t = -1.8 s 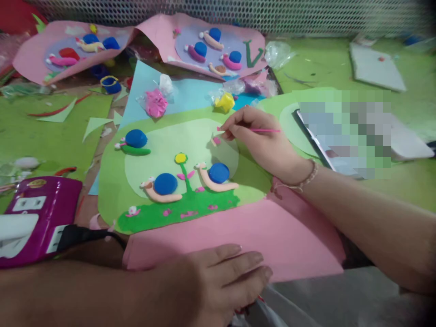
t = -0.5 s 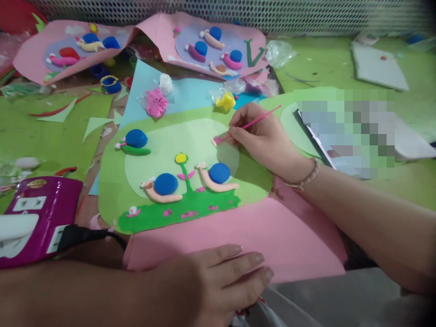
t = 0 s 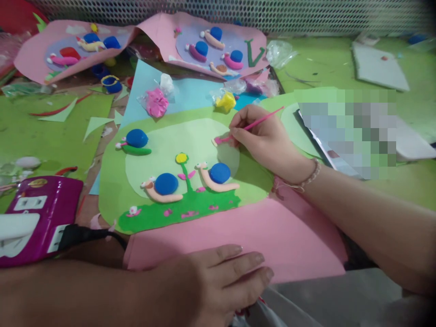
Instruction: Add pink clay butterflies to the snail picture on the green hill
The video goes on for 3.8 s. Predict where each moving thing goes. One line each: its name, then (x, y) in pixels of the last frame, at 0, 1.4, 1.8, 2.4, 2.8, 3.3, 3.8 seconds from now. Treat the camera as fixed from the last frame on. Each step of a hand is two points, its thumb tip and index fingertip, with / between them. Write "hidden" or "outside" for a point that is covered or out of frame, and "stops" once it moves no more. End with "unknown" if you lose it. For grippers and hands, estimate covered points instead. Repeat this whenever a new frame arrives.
pink sculpting tool: (252, 124) (247, 138) (245, 147) (256, 127) (256, 123) (251, 121) (249, 120)
right hand: (229, 131)/(236, 130) (231, 141)/(232, 143) (228, 143)/(229, 145) (231, 138)/(237, 131) (230, 137)/(236, 127) (231, 135)/(237, 123) (223, 137)/(235, 126)

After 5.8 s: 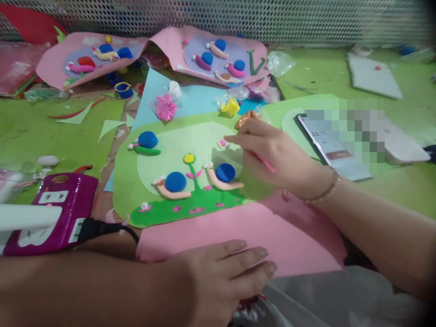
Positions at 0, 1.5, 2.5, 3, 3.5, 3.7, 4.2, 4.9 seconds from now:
pink sculpting tool: hidden (259, 126) (248, 119) hidden hidden hidden hidden hidden
pink clay in plastic wrap: (166, 108) (166, 108) (166, 108) (166, 108) (169, 103) (170, 101) (175, 94) (211, 136)
left hand: (247, 304)/(260, 287) outside/(254, 290) outside/(262, 282) (273, 313)/(269, 299) (178, 107)/(162, 96) (176, 108)/(162, 102) (180, 96)/(176, 102) (222, 147)/(212, 147)

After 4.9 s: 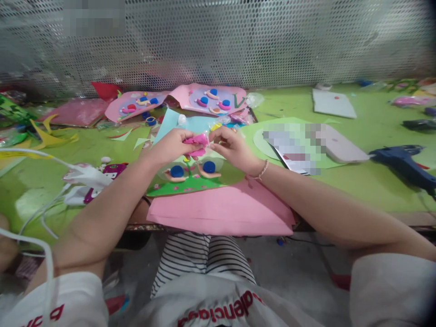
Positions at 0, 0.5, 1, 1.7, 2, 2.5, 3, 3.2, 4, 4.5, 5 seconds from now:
pink clay in plastic wrap: (198, 143) (200, 145) (202, 148) (177, 126) (177, 126) (182, 128) (186, 129) (184, 125) (205, 140) (202, 143) (202, 146)
left hand: (204, 148)/(199, 149) (201, 147)/(194, 151) (205, 151)/(197, 152) (169, 133)/(180, 124) (178, 141)/(185, 125) (188, 141)/(193, 137) (192, 132)/(179, 129) (191, 131)/(182, 125) (205, 152)/(213, 121) (203, 158)/(205, 139) (200, 161)/(202, 142)
right hand: (210, 144)/(209, 142) (208, 146)/(207, 148) (207, 145)/(213, 151) (217, 136)/(214, 132) (216, 138)/(217, 137) (210, 140)/(213, 142) (214, 133)/(218, 139) (216, 129)/(221, 138) (215, 134)/(214, 134) (210, 137)/(210, 138) (208, 151)/(202, 157)

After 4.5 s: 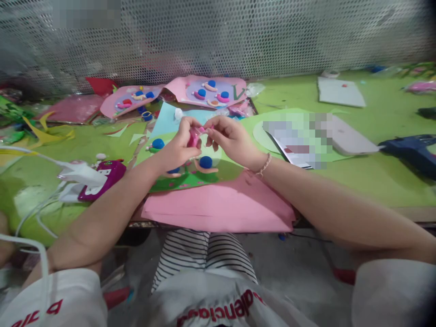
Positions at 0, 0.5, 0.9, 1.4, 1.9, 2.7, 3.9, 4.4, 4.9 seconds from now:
pink clay in plastic wrap: (196, 136) (196, 140) (183, 126) (175, 125) stops
small pink clay piece: hidden hidden (214, 120) (208, 133) (200, 143) (200, 145) stops
left hand: (198, 153)/(200, 132) (195, 156)/(197, 136) (184, 135)/(183, 118) (197, 151)/(199, 141) (231, 243)/(242, 231) (227, 242)/(240, 232) (227, 243)/(241, 233) (224, 242)/(240, 233) (224, 238)/(242, 233)
right hand: (204, 130)/(204, 131) (203, 145)/(197, 152) (216, 120)/(213, 116) (207, 133)/(213, 134) (203, 145)/(201, 146) (205, 138)/(203, 148) (207, 134)/(205, 146) (239, 120)/(248, 129) unknown

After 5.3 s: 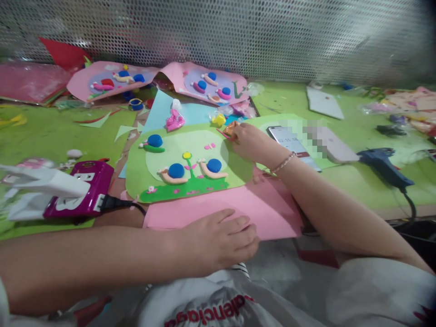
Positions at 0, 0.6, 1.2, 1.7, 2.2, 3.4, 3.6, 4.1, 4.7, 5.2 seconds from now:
pink sculpting tool: (233, 139) (219, 118) (222, 123) (217, 130) (221, 124) (219, 124) (220, 124) (225, 120) (227, 120) (229, 122)
left hand: (240, 252)/(255, 242) (224, 249)/(246, 239) (226, 252)/(246, 240) (225, 251)/(247, 239) (226, 250)/(247, 240) (227, 252)/(246, 240) (227, 252)/(246, 240) (228, 250)/(246, 239) stops
right hand: (237, 142)/(233, 142) (212, 121)/(215, 122) (211, 131)/(213, 138) (207, 135)/(209, 144) (210, 128)/(215, 138) (207, 131)/(210, 135) (207, 129)/(211, 135) (217, 122)/(210, 120) (216, 120)/(212, 123) (219, 129)/(219, 124)

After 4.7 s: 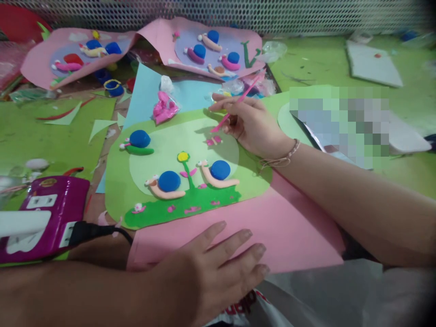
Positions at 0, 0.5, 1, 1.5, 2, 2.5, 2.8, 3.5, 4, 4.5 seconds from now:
right hand: (221, 102)/(215, 108) (225, 115)/(224, 110) (227, 119)/(222, 111) (228, 121)/(222, 112) (228, 121)/(223, 114) (226, 121)/(223, 114) (223, 121)/(224, 114) (223, 120)/(224, 118) (224, 123)/(224, 119) (226, 123)/(224, 118)

